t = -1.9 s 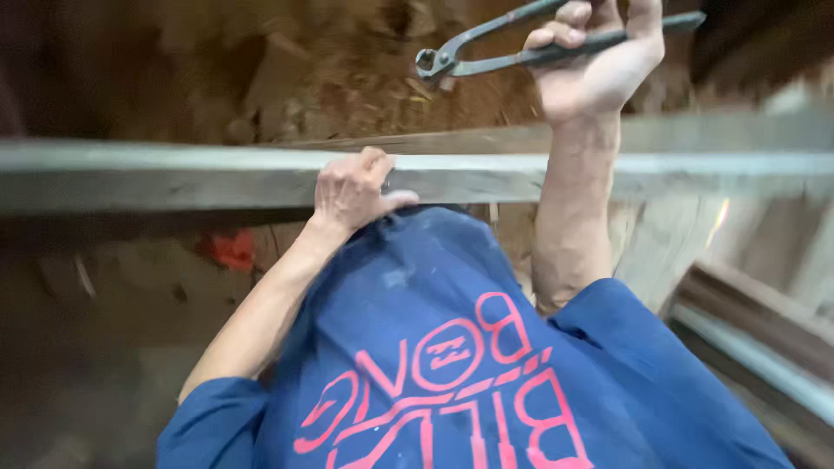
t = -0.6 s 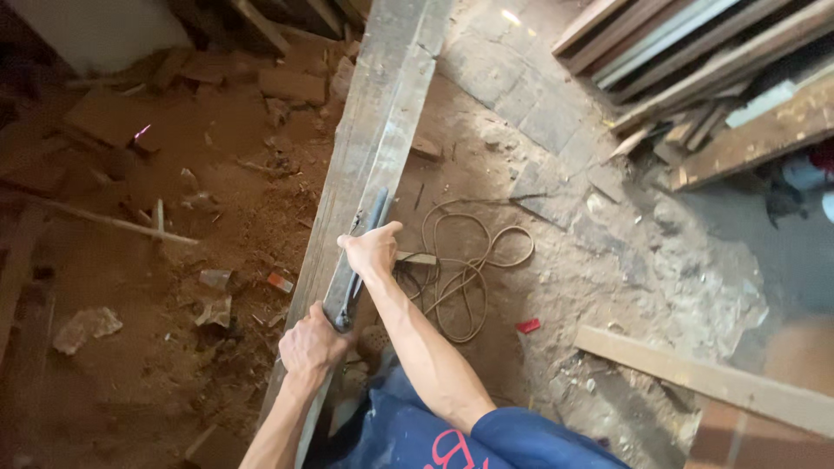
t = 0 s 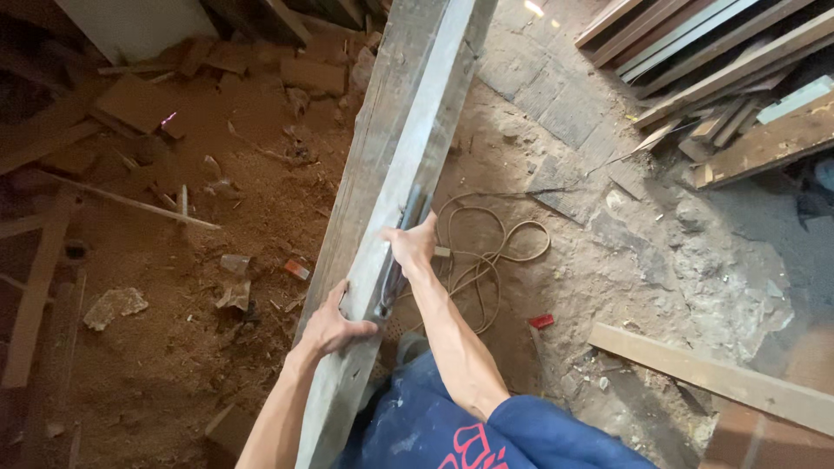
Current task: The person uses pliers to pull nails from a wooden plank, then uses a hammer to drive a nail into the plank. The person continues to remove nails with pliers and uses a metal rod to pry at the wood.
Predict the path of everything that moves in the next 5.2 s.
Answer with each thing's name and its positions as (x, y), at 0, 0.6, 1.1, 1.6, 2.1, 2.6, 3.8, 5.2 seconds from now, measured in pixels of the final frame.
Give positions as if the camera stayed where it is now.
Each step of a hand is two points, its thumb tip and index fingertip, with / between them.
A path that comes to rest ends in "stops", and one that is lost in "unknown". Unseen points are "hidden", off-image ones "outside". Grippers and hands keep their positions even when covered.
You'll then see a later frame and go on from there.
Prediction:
long black pincer pliers: (401, 255) (386, 275) (393, 279) (329, 313) stops
long pale grey wooden plank: (378, 261) (350, 294) (334, 255) (334, 255) (334, 255) (334, 255) (334, 255) (407, 102)
thin metal rod: hidden hidden hidden (287, 417) (395, 260) (488, 123) hidden hidden
left hand: (375, 331)/(340, 281) (351, 351)/(314, 317) (294, 353)/(258, 345) (258, 395)/(256, 374) (407, 243)/(403, 230) (475, 111)/(466, 106) outside (400, 83)/(412, 115)
right hand: (384, 234)/(424, 210) (376, 256)/(396, 246) (382, 258)/(383, 257) (311, 283)/(317, 295) (456, 214)/(457, 223) (530, 150)/(527, 154) outside (462, 30)/(414, 22)

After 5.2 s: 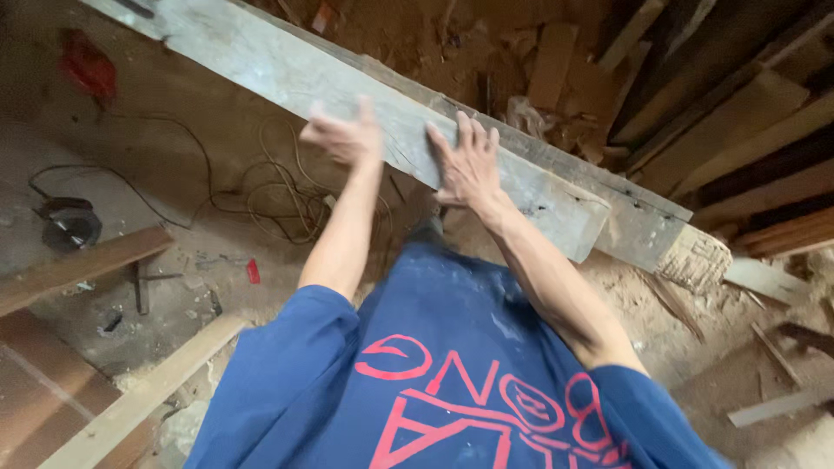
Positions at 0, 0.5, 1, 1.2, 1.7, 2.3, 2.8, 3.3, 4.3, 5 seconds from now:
long pale grey wooden plank: (300, 85) (343, 101) (398, 106) (422, 110) (452, 129) stops
hatchet-style hammer with dark handle: (486, 94) (486, 94) (486, 94) (486, 94) (486, 94) (486, 94) (486, 94) (486, 94) (488, 104) (549, 66)
thin metal rod: hidden hidden hidden hidden hidden (594, 93) (529, 90) hidden hidden hidden
left hand: (362, 98)/(315, 104) (342, 107)/(346, 143) (378, 112)/(351, 138) (395, 91)/(369, 95) (579, 96)/(571, 72) (604, 92)/(591, 88) (532, 105)/(524, 107) (501, 143)/(492, 146) (514, 137)/(506, 140) (509, 120)/(503, 132)
right hand: (438, 199)/(431, 125) (459, 206)/(434, 148) (497, 210)/(477, 146) (494, 204)/(477, 137) (593, 146)/(596, 119) (576, 140)/(575, 134) (518, 152)/(520, 150) (478, 146)/(481, 145) (481, 150)/(484, 149) (538, 135)/(536, 137)

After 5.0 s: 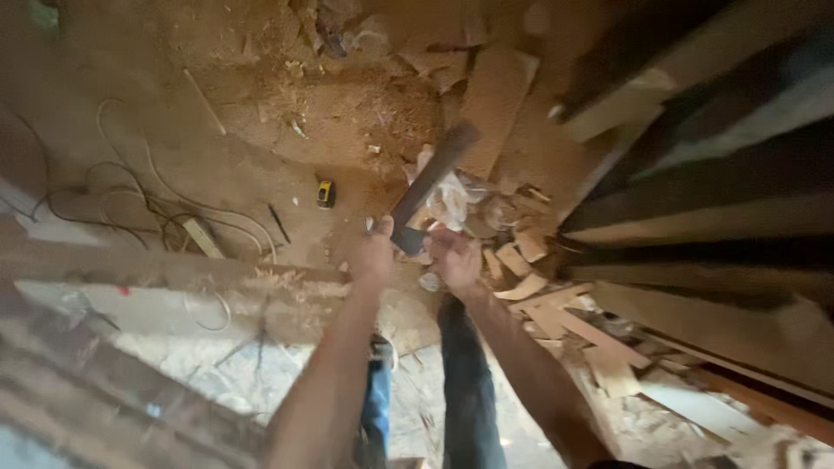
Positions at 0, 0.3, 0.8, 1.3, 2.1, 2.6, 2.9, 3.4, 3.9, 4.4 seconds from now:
hatchet-style hammer with dark handle: (424, 186) (491, 256) outside outside outside outside outside outside outside outside
thin metal rod: hidden (377, 237) outside outside outside outside outside outside outside outside
left hand: (387, 219)/(383, 227) (410, 248)/(413, 239) outside outside outside outside outside outside outside outside
right hand: (432, 245)/(431, 243) (454, 294)/(452, 283) outside outside outside outside outside outside outside outside

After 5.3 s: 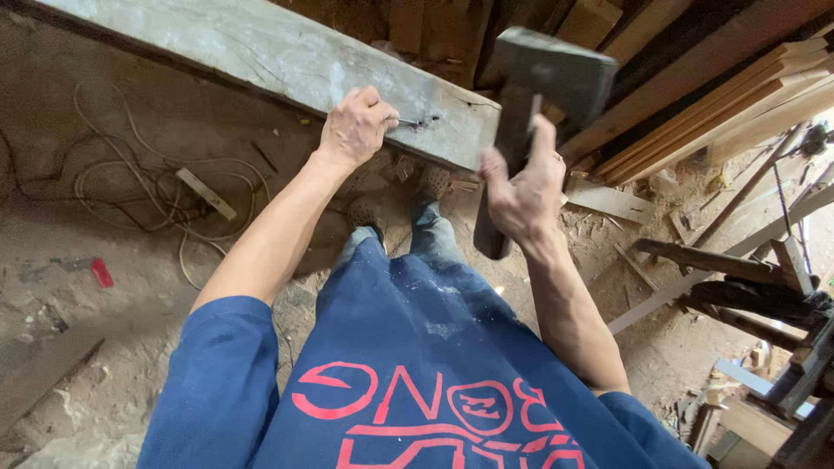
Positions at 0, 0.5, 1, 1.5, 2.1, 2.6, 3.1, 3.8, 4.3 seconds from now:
hatchet-style hammer with dark handle: (516, 137) (487, 154) (473, 165) (453, 177) (474, 188) (484, 177) (467, 170) (488, 200) (477, 190)
thin metal rod: (405, 122) (404, 128) (403, 126) (404, 117) (403, 118) (410, 126) (412, 119) (414, 103) (403, 128)
left hand: (395, 120)/(391, 119) (396, 126)/(392, 125) (393, 119)/(389, 123) (397, 120)/(392, 118) (395, 119)/(391, 118) (403, 126)/(396, 125) (398, 111)/(390, 119) (412, 110)/(408, 109) (396, 126)/(387, 127)
right hand: (489, 149)/(512, 129) (472, 162)/(487, 145) (458, 167)/(474, 142) (442, 189)/(447, 152) (457, 187)/(477, 175) (465, 177)/(483, 162) (452, 178)/(465, 142) (466, 197)/(482, 192) (467, 193)/(478, 180)

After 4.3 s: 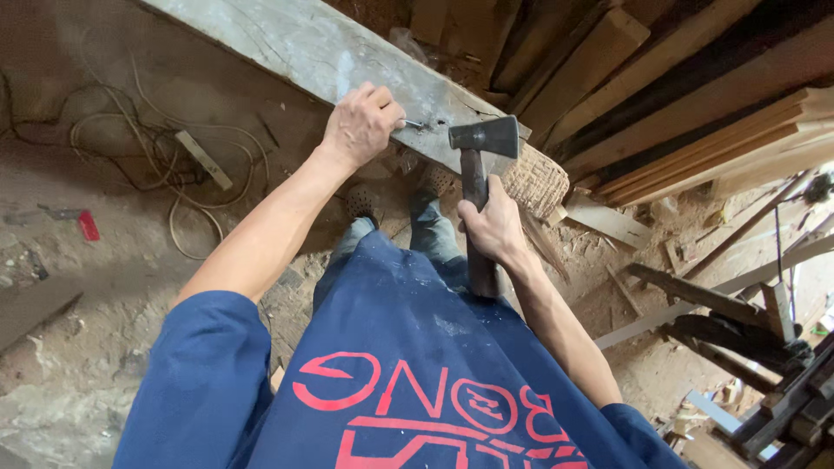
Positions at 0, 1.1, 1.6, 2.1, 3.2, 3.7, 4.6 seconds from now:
hatchet-style hammer with dark handle: (476, 198) (493, 154) (448, 187) (531, 159) (476, 195) (474, 196) (451, 187)
left hand: (402, 121)/(392, 121) (398, 117)/(397, 122) (392, 106)/(394, 110) (401, 120)/(392, 121) (393, 122)/(389, 129) (403, 121)/(401, 121) (400, 111)/(398, 116)
right hand: (465, 200)/(478, 188) (472, 153)/(496, 134) (440, 184)/(455, 166) (506, 163)/(521, 152) (466, 199)/(479, 192) (460, 197)/(478, 189) (446, 190)/(459, 175)

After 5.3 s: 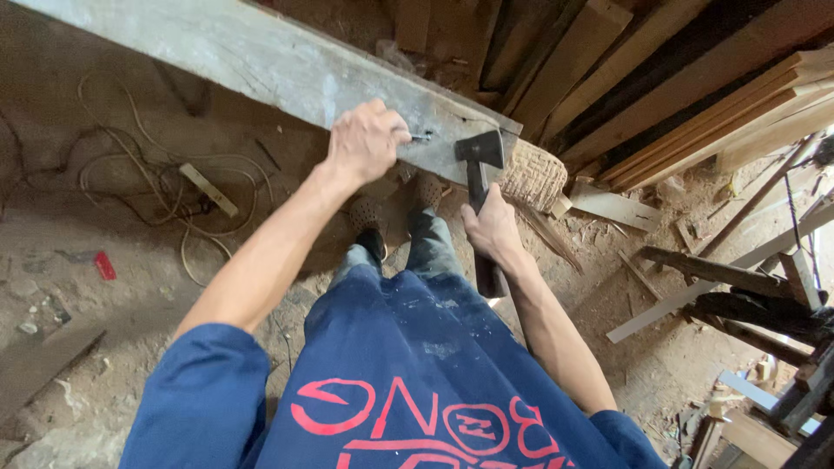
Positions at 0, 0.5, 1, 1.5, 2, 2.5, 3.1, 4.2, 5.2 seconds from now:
hatchet-style hammer with dark handle: (481, 206) (477, 203) (456, 196) (469, 207) (456, 190) (444, 196) (467, 209) (283, 249) (237, 128)
thin metal rod: (416, 137) (405, 138) (403, 141) (401, 142) (401, 138) (398, 134) (379, 163) (267, 265) hidden
left hand: (402, 125)/(394, 131) (399, 137)/(391, 136) (398, 137)/(390, 142) (390, 138)/(389, 138) (389, 134)/(384, 137) (386, 129)/(381, 134) (397, 169)/(380, 170) (280, 266)/(257, 252) (182, 191)/(182, 190)
right hand: (466, 205)/(486, 196) (460, 201)/(474, 195) (452, 204)/(464, 200) (449, 204)/(463, 198) (438, 194)/(452, 188) (435, 190)/(453, 175) (449, 209)/(465, 201) (263, 254)/(269, 258) (232, 142)/(247, 134)

